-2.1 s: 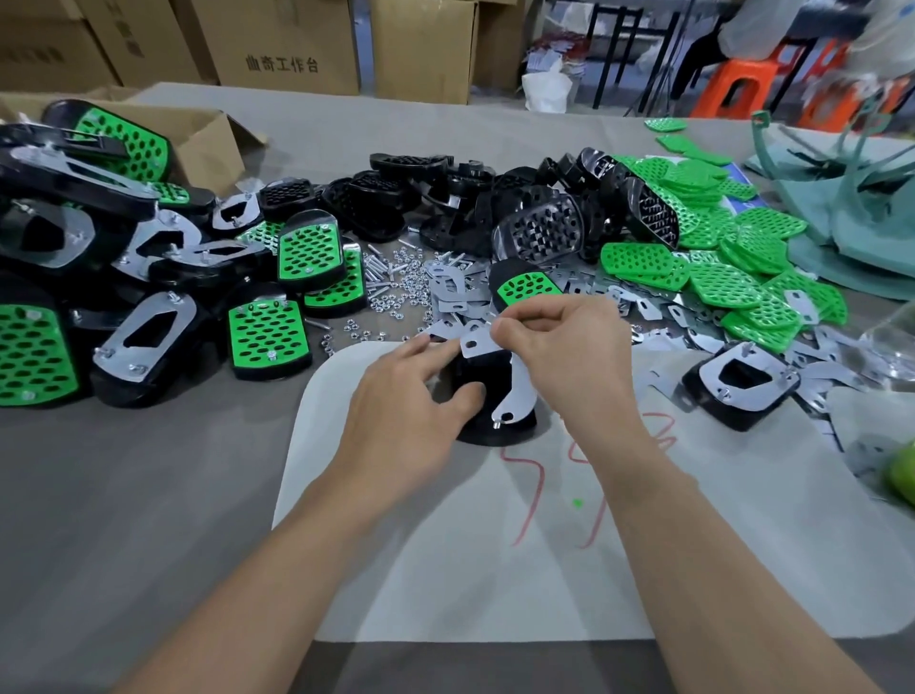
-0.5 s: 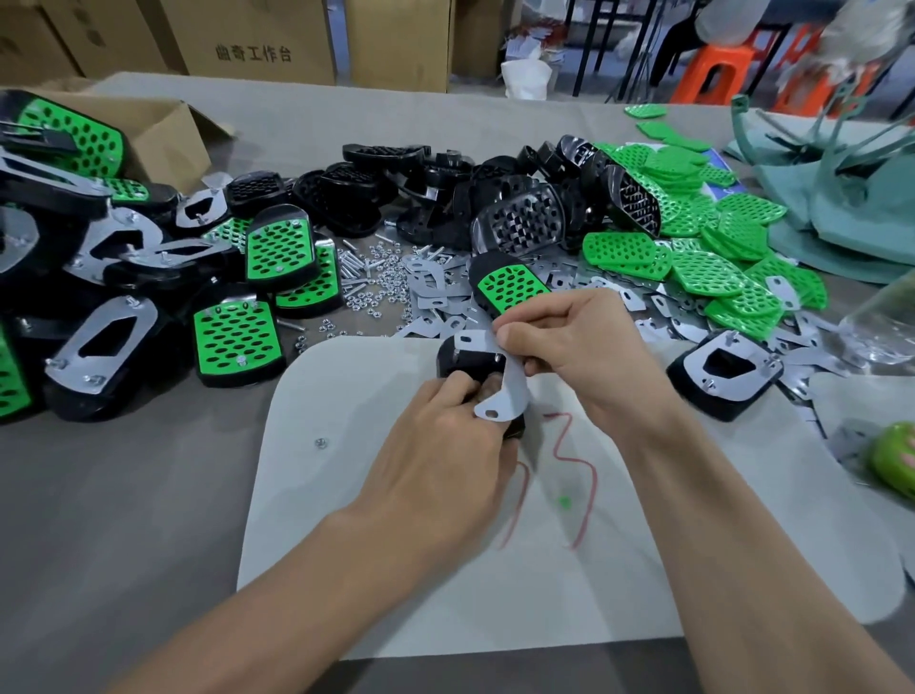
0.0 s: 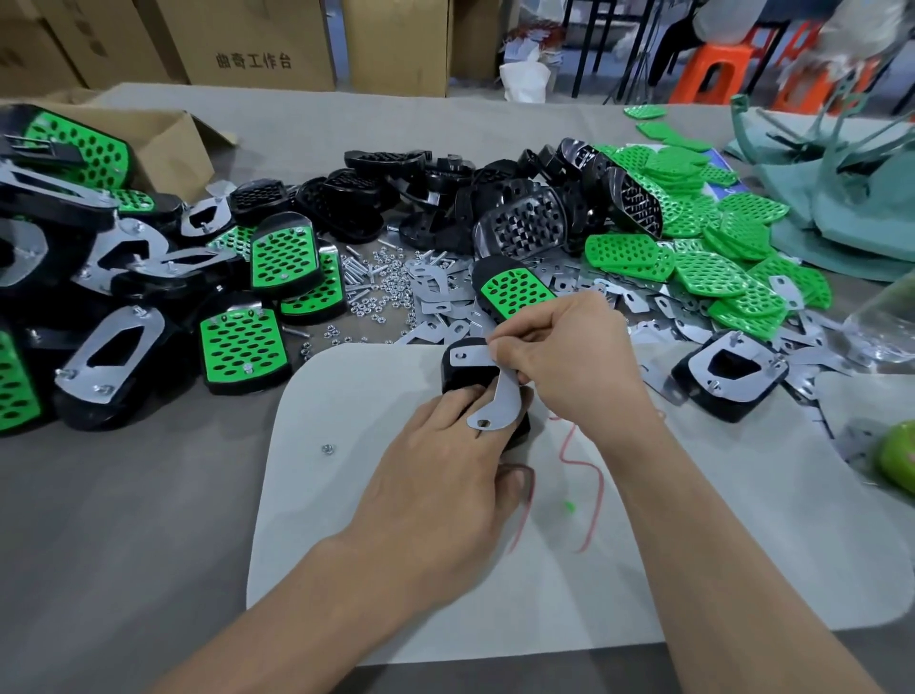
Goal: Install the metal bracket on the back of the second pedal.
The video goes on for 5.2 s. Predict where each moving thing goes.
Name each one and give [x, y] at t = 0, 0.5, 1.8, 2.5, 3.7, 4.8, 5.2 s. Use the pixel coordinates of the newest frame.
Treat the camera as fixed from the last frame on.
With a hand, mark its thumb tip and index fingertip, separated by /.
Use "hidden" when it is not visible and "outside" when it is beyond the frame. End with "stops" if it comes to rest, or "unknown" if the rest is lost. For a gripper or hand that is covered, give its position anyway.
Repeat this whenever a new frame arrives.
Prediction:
curved silver metal bracket: [505, 384] [505, 374] [506, 401] [512, 407] [513, 427] [524, 437] [509, 426]
left hand: [518, 475]/[525, 372] [474, 453]/[495, 427] [481, 448]/[454, 361] [497, 448]/[484, 429] [483, 417]/[493, 428] [489, 453]/[502, 423] [484, 454]/[496, 423]
right hand: [502, 350]/[493, 350] [496, 347]/[493, 341] [491, 400]/[481, 348] [490, 433]/[484, 344] [486, 446]/[463, 364] [502, 452]/[479, 382] [492, 451]/[487, 402]

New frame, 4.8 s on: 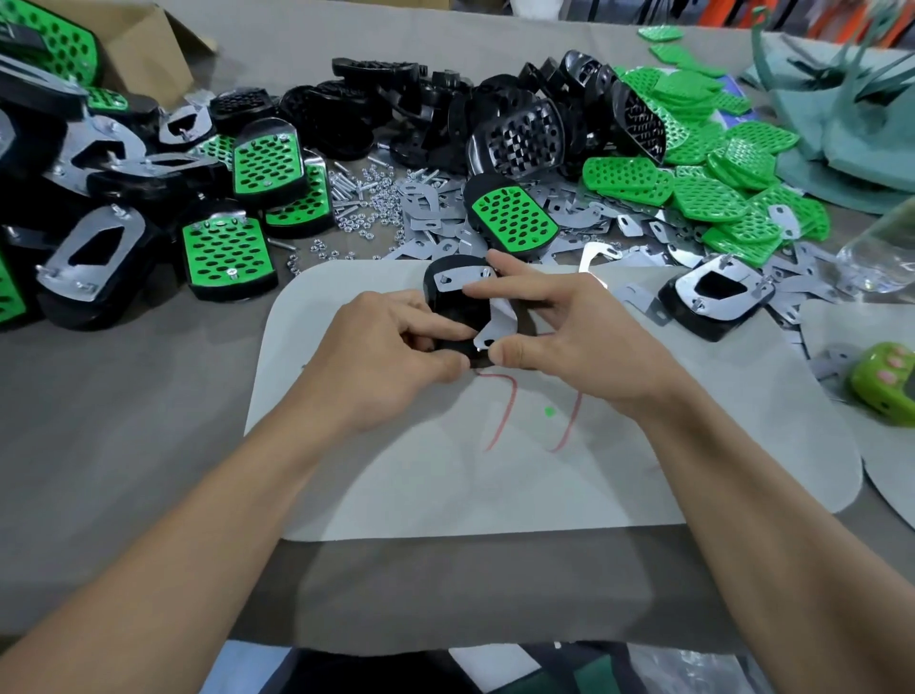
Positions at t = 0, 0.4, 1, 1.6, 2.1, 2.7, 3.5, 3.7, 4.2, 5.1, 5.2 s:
black plastic pedal: [467, 308] [465, 308] [468, 312] [468, 314] [458, 291] [458, 289] [462, 300] [462, 300] [462, 300] [456, 294] [456, 294]
curved silver metal bracket: [497, 308] [482, 299] [477, 293] [480, 291] [474, 271] stops
curved silver metal bracket: [592, 255] [592, 255] [592, 255] [592, 255] [574, 229] [549, 195] [439, 275] [450, 254] [441, 225] [431, 294] [431, 296]
left hand: [472, 360]/[485, 327] [468, 363]/[480, 331] [474, 336]/[443, 323] [472, 328]/[442, 222] [457, 309]/[437, 217] [452, 293]/[427, 215] [428, 248]/[435, 248] [441, 245]/[446, 241] [414, 220]/[429, 235] [425, 269]/[431, 241] [423, 270]/[427, 258]
right hand: [485, 360]/[465, 292] [475, 359]/[472, 310] [501, 340]/[466, 279] [500, 303]/[473, 245] [567, 225]/[560, 227] [581, 217]/[572, 215] [457, 225]/[448, 233] [475, 217]/[471, 236] [472, 219]/[451, 217] [471, 263]/[450, 239] [470, 262]/[449, 240]

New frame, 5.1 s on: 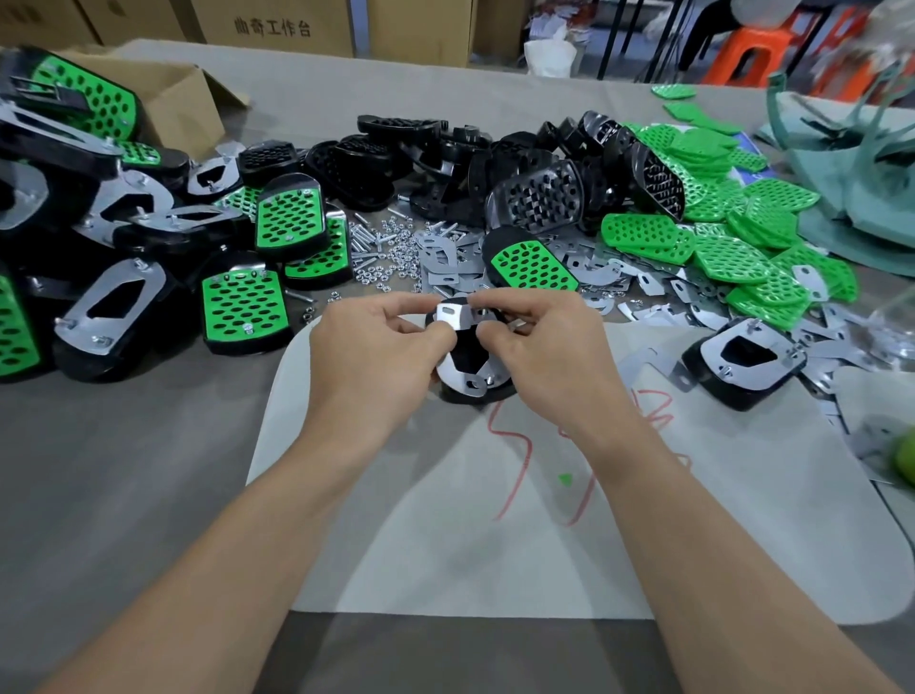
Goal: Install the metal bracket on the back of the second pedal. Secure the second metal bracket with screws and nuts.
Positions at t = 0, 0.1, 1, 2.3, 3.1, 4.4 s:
curved silver metal bracket: [495, 361] [495, 361] [498, 352] [499, 349] [495, 347] [474, 338]
left hand: [443, 332]/[449, 302] [440, 331]/[444, 318] [467, 398]/[476, 374] [454, 347]/[445, 284] [458, 322]/[454, 285] [457, 319]/[417, 282]
right hand: [489, 323]/[468, 298] [488, 322]/[467, 298] [501, 326]/[476, 298] [514, 335]/[481, 294] [515, 331]/[477, 296] [442, 251]/[431, 251]

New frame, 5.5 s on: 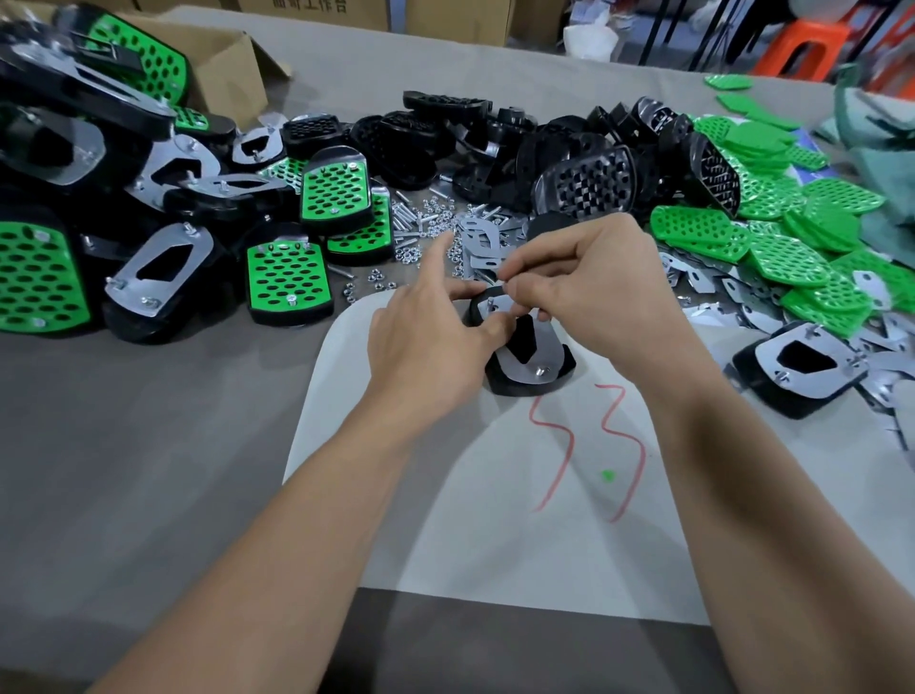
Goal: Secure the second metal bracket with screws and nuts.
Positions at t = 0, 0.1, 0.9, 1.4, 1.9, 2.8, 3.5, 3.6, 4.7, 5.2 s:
black plastic pedal: [525, 343] [527, 343] [531, 345] [535, 348] [536, 349] [538, 353] stops
curved silver metal bracket: [548, 341] [549, 340] [553, 344] [557, 356] [558, 352] stops
small steel nut: [503, 283] [505, 284] [497, 296] [496, 306] [501, 302] [503, 290] [504, 306] [503, 304] [551, 276] [554, 309]
left hand: [512, 309]/[447, 228] [513, 309]/[448, 229] [495, 326]/[479, 246] [513, 326]/[494, 259] [508, 330]/[498, 263] [517, 332]/[505, 266] [513, 338]/[505, 270] [514, 335]/[503, 269] [536, 304]/[541, 283] [524, 315]/[538, 296]
right hand: [526, 288]/[503, 278] [528, 290]/[506, 279] [505, 300]/[492, 278] [494, 308]/[503, 306] [514, 302]/[496, 296] [510, 285]/[510, 292] [513, 309]/[503, 305] [511, 304]/[503, 304] [559, 284]/[552, 278] [554, 318]/[556, 305]

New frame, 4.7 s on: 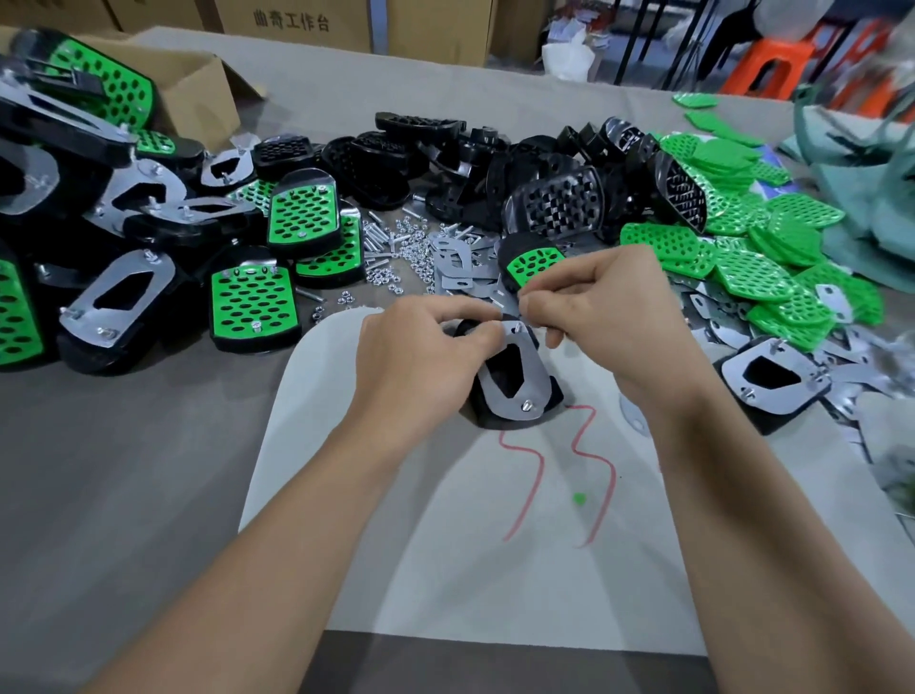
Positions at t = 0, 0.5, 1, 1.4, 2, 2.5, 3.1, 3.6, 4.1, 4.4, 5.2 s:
small steel nut: [520, 296] [525, 328] [521, 321] [516, 323] [515, 323] [518, 326] [512, 328] [519, 331] [519, 331] [519, 331] hidden
left hand: [505, 325]/[509, 305] [495, 336]/[509, 316] [503, 332]/[507, 322] [503, 330]/[503, 320] [506, 331]/[506, 325] [503, 331]/[506, 322] [506, 331]/[508, 320] [509, 330]/[508, 323] [507, 330]/[507, 317] [506, 331]/[508, 319] [498, 335]/[508, 337]
right hand: [529, 304]/[521, 299] [526, 337]/[526, 325] [523, 327]/[519, 308] [518, 318]/[526, 325] [525, 328]/[520, 326] [536, 323]/[525, 329] [511, 325]/[535, 333] [547, 321]/[522, 314] [542, 324]/[537, 320] [540, 322]/[538, 324] [516, 342]/[532, 321]

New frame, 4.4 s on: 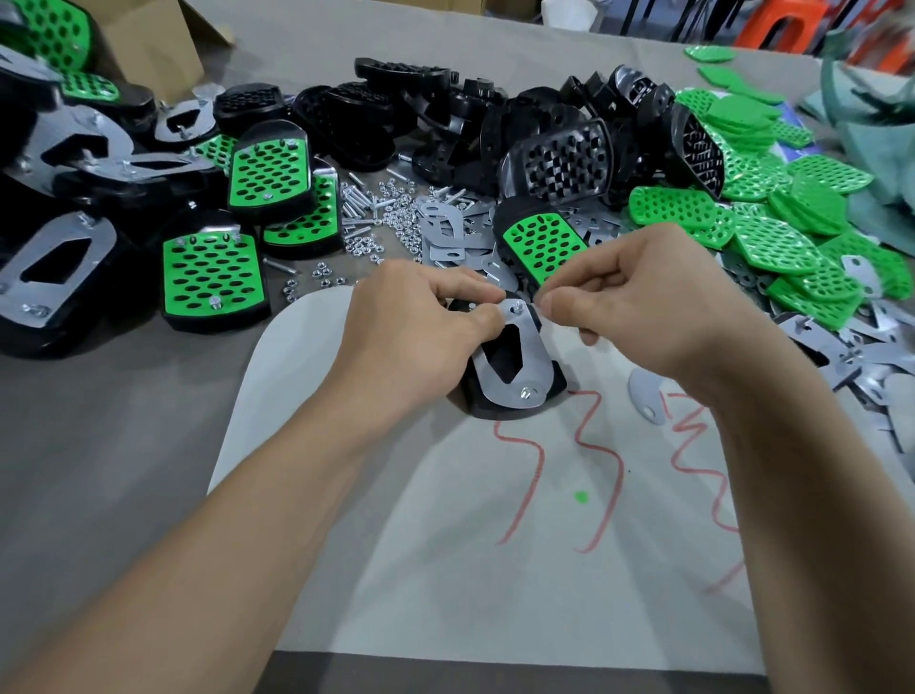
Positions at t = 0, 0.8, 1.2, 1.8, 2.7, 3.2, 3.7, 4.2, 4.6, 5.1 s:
black plastic pedal: [509, 358] [497, 364] [509, 361] [511, 361] [505, 364] [506, 362] [483, 357] [483, 354] [488, 356] [495, 356]
curved silver metal bracket: [532, 349] [533, 360] [534, 365] [533, 356] [527, 380] [528, 369] [505, 347] [504, 343] [510, 345] [518, 346]
curved silver metal bracket: [482, 361] [484, 368] [486, 367] [485, 368] [486, 371] [484, 369] [458, 365] [456, 360] [461, 361] [471, 362]
small steel nut: [516, 309] hidden hidden [512, 313] hidden hidden [491, 306] stops
left hand: [500, 308]/[502, 296] [491, 313]/[503, 316] [502, 308]/[506, 295] [500, 307]/[501, 296] [501, 308]/[502, 298] [501, 307]/[503, 296] [469, 302]/[476, 291] [443, 344]/[457, 298] [461, 337]/[474, 295] [483, 332]/[481, 293]
right hand: [539, 299]/[537, 301] [512, 322]/[531, 298] [512, 283]/[533, 296] [517, 284]/[536, 311] [518, 296]/[532, 300] [543, 315]/[521, 306] [463, 219]/[490, 255] [426, 203]/[422, 198] [442, 238]/[429, 237] [476, 275]/[475, 268]

